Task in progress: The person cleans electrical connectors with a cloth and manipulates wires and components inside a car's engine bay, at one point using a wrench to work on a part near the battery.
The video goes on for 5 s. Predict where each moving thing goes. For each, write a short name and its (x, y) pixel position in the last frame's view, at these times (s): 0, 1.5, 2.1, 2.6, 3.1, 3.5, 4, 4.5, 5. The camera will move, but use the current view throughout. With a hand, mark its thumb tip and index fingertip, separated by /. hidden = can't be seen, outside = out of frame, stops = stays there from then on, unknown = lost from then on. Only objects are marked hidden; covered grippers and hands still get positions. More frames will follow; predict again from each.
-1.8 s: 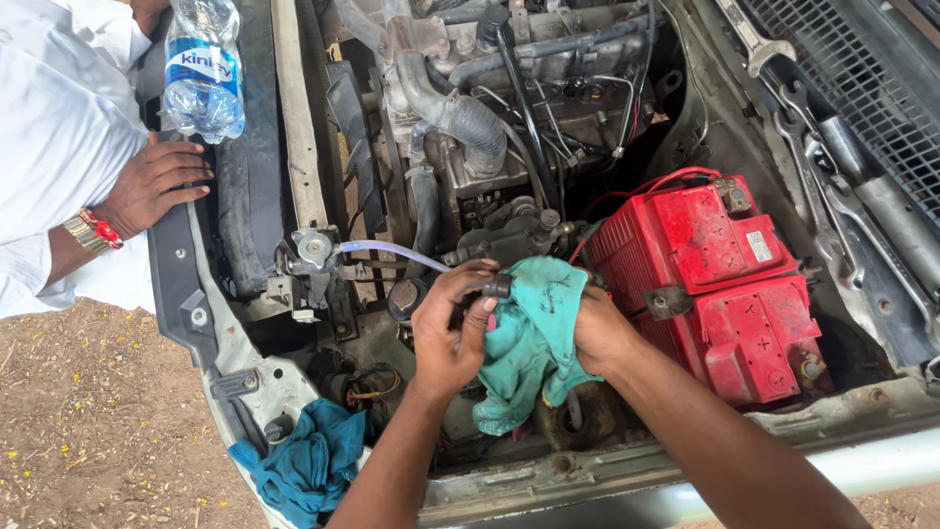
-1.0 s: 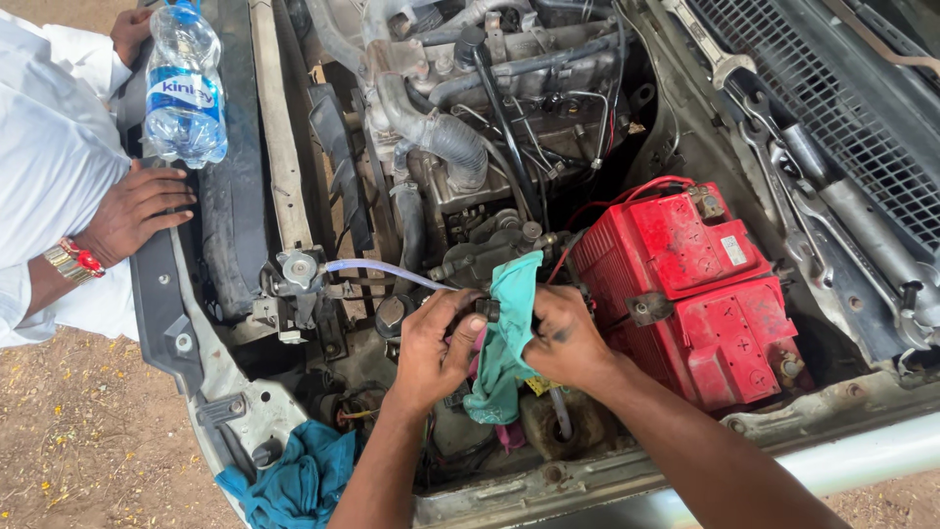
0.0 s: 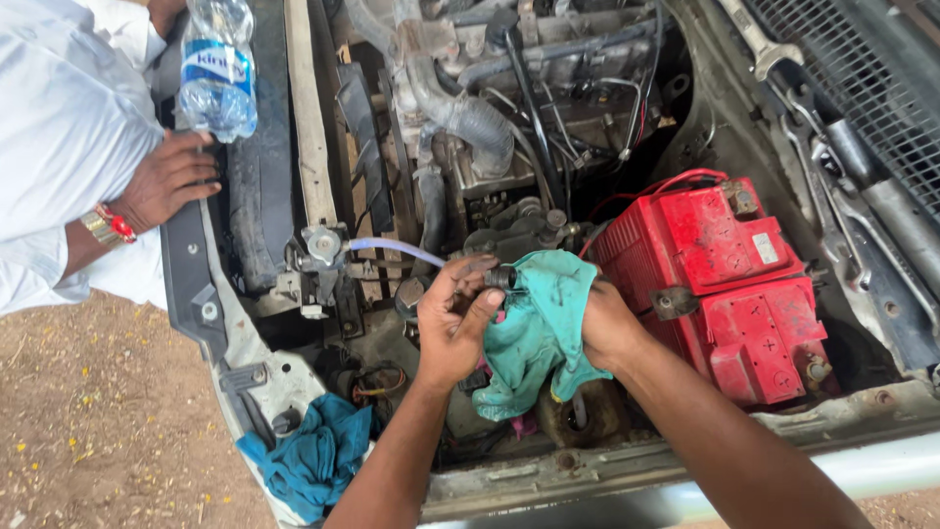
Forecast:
small dark metal cylindrical fitting: (499, 278) (491, 303) (512, 282) (517, 298) (504, 296) (504, 297) (503, 311) (494, 281) (496, 290)
left hand: (500, 294)/(492, 262) (531, 312)/(498, 282) (521, 304)/(494, 264) (532, 315)/(499, 269) (519, 312)/(506, 276) (519, 318)/(500, 283) (493, 291)/(507, 322) (494, 291)/(492, 273) (501, 297)/(498, 285)
right hand: (547, 272)/(530, 267) (530, 297)/(531, 281) (556, 275)/(546, 265) (543, 278)/(527, 271) (537, 291)/(528, 278) (541, 307)/(532, 286) (530, 305)/(518, 289) (556, 283)/(536, 277) (525, 312)/(515, 291)

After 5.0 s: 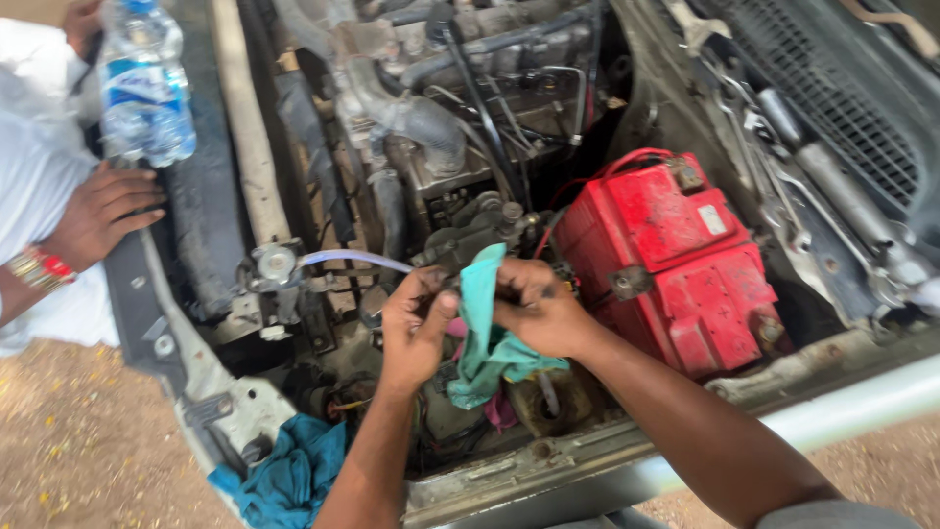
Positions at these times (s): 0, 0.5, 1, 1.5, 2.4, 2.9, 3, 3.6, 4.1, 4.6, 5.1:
mint green cloth with pink and yellow patches: (488, 335) (498, 316) (472, 339) (466, 324) (455, 324) (458, 313) (459, 322) (457, 331) (464, 343) (462, 328) (444, 307)
small dark metal cylindrical fitting: (448, 289) (452, 290) (456, 290) (492, 260) (482, 259) (476, 276) (473, 280) (469, 285) (482, 274) (563, 75) hidden
left hand: (453, 296)/(450, 284) (473, 333)/(488, 314) (446, 291)/(457, 301) (445, 289)/(440, 278) (432, 286)/(425, 261) (444, 297)/(429, 270) (454, 300)/(435, 270) (439, 297)/(432, 276) (456, 294)/(457, 294) (486, 319)/(474, 313) (478, 313)/(472, 300)
right hand: (475, 308)/(463, 288) (487, 271)/(477, 257) (472, 314)/(457, 272) (484, 275)/(488, 242) (480, 280)/(482, 245) (479, 292)/(472, 261) (481, 284)/(473, 270) (473, 297)/(471, 274) (508, 276)/(498, 255) (563, 97)/(557, 76) (548, 124)/(548, 99)

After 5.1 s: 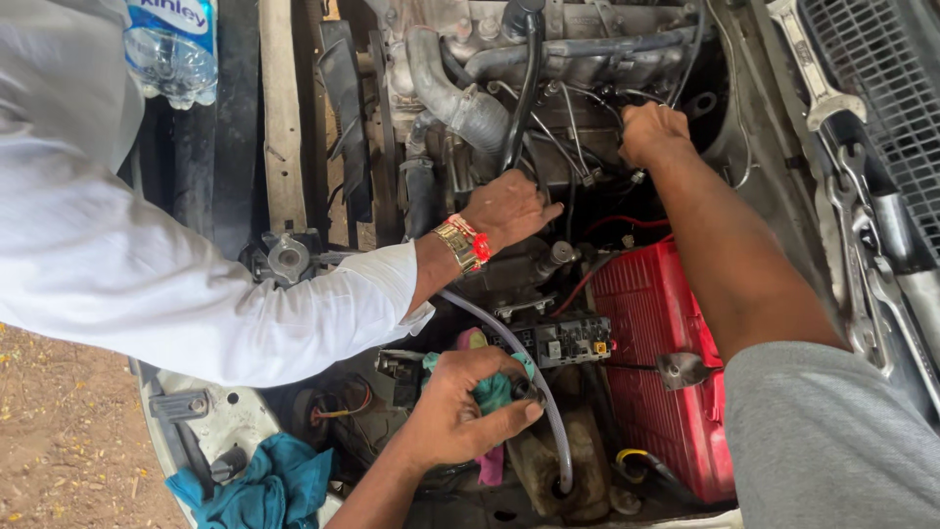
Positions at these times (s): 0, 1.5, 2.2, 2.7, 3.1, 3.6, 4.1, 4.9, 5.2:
mint green cloth with pink and yellow patches: (489, 388) (483, 388) (489, 389) (488, 389) (484, 388) (482, 390) (485, 390) (514, 393) (549, 414)
small dark metal cylindrical fitting: hidden (576, 67) (592, 75) (611, 100) (598, 100) (600, 100) (605, 98) hidden hidden
small dark metal cylindrical fitting: (524, 389) (519, 386) (524, 391) (522, 389) (521, 388) (517, 384) (521, 390) (498, 376) (489, 360)
left hand: (529, 411)/(522, 386) (526, 411)/(520, 382) (530, 411)/(521, 389) (529, 410)/(517, 384) (525, 409)/(517, 381) (522, 409)/(517, 377) (523, 414)/(517, 381) (500, 396)/(497, 360) (483, 384)/(485, 346)
right hand: (622, 155)/(629, 126) (585, 98)/(569, 79) (582, 85)/(585, 73) (617, 111)/(606, 98) (609, 157)/(598, 146) (606, 149)/(608, 142) (623, 149)/(609, 110) (556, 452)/(518, 339) (543, 429)/(538, 396)

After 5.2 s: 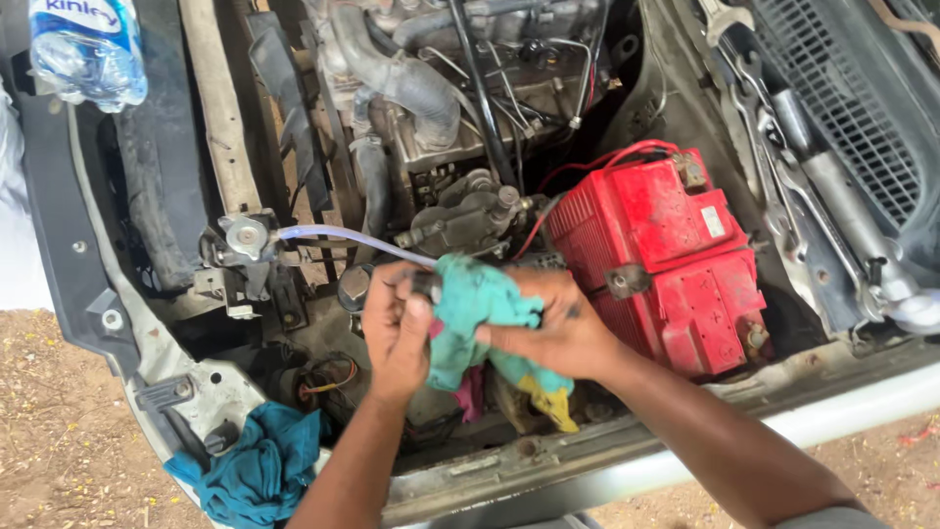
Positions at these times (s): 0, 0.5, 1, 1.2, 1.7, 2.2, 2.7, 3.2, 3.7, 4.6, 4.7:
mint green cloth with pink and yellow patches: (485, 320) (520, 301) (506, 304) (510, 316) (502, 304) (507, 296) (510, 278) (110, 368) (209, 384) (455, 331) (443, 330)
small dark metal cylindrical fitting: (425, 285) (453, 292) (459, 288) (449, 280) (456, 278) (465, 282) hidden hidden hidden hidden hidden
left hand: (419, 305)/(422, 276) (454, 312)/(448, 269) (460, 311)/(458, 271) (451, 298)/(445, 255) (458, 299)/(451, 262) (467, 300)/(451, 262) (494, 316)/(475, 274) (202, 316)/(110, 298) (212, 372)/(162, 353) (442, 363)/(417, 318) (448, 370)/(429, 323)
right hand: (481, 335)/(472, 306) (552, 272)/(536, 237) (518, 293)/(507, 237) (535, 274)/(533, 255) (539, 306)/(510, 218) (543, 274)/(526, 216) (558, 291)/(558, 279) (515, 294)/(508, 278) (515, 300)/(500, 280) (528, 289)/(517, 251) (515, 296)/(500, 257)

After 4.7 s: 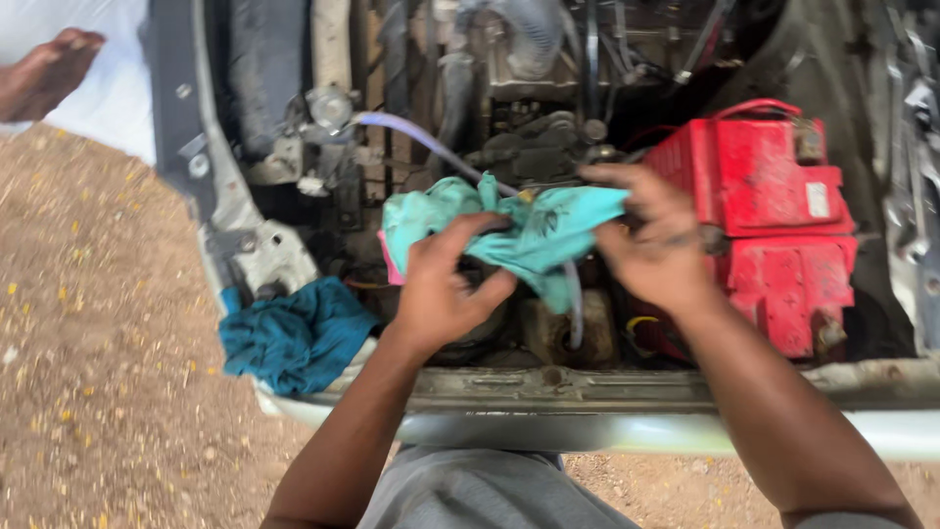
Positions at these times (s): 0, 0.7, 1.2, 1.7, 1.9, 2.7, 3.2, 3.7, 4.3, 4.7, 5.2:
mint green cloth with pink and yellow patches: (514, 232) (592, 238) (593, 242) (563, 175) (576, 185) (596, 219) (568, 232) (578, 233) (567, 241) (582, 231) (569, 239)
small dark metal cylindrical fitting: hidden hidden hidden hidden hidden (563, 188) (567, 194) (571, 188) (558, 209) (580, 192) (564, 208)
left hand: (511, 270)/(504, 218) (661, 304)/(670, 255) (654, 345)/(681, 300) (555, 203)/(541, 160) (564, 214)/(558, 167) (560, 212)/(560, 165) (563, 210)/(557, 175) (560, 206)/(564, 163) (549, 202)/(531, 217) (572, 213)/(568, 171) (561, 195)/(543, 210)
right hand: (591, 217)/(588, 171) (644, 315)/(666, 293) (649, 281)/(633, 254) (621, 207)/(615, 215) (640, 189)/(633, 177) (623, 204)/(613, 187) (588, 241)/(581, 214) (590, 218)/(584, 196) (581, 233)/(583, 227) (600, 211)/(592, 203) (581, 234)/(590, 227)

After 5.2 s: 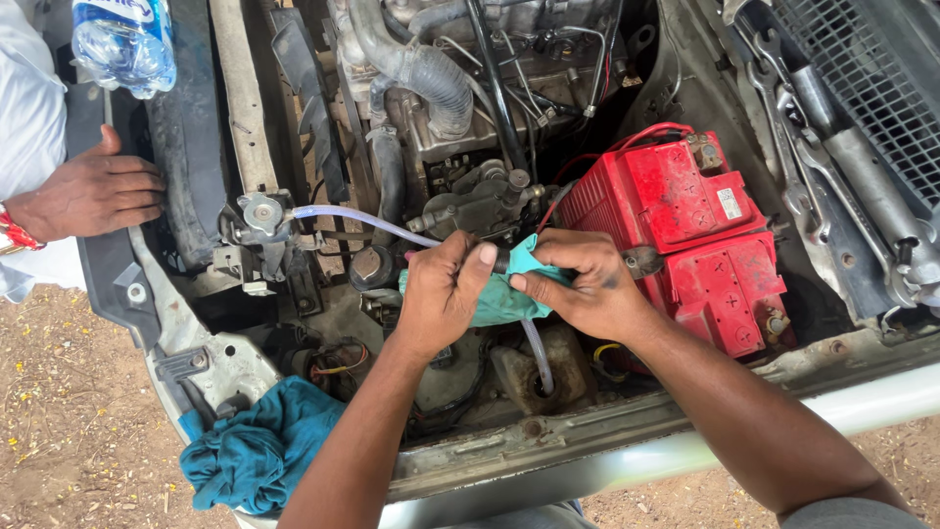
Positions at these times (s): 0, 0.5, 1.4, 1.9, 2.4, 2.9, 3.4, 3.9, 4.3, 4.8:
mint green cloth with pink and yellow patches: (508, 288) (527, 274) (523, 279) (522, 294) (522, 295) (516, 290) (521, 289) (515, 304) (530, 283) (522, 294)
small dark metal cylindrical fitting: (498, 260) (501, 237) (492, 256) (515, 265) (507, 266) (502, 256) (498, 248) (507, 260) (506, 252) (506, 247)
left hand: (491, 250)/(480, 264) (499, 252)/(497, 215) (524, 281)/(497, 237) (517, 280)/(515, 247) (518, 285)/(511, 248) (494, 254)/(506, 257) (505, 270)/(499, 232) (515, 281)/(512, 245) (517, 272)/(501, 235) (520, 273)/(501, 230)
right hand: (517, 283)/(524, 274) (552, 234)/(538, 225) (546, 252)/(539, 259) (538, 270)/(534, 251) (532, 269)/(530, 259) (536, 251)/(539, 231) (538, 244)/(532, 247) (526, 268)/(531, 263) (552, 230)/(548, 232) (535, 248)/(529, 237)

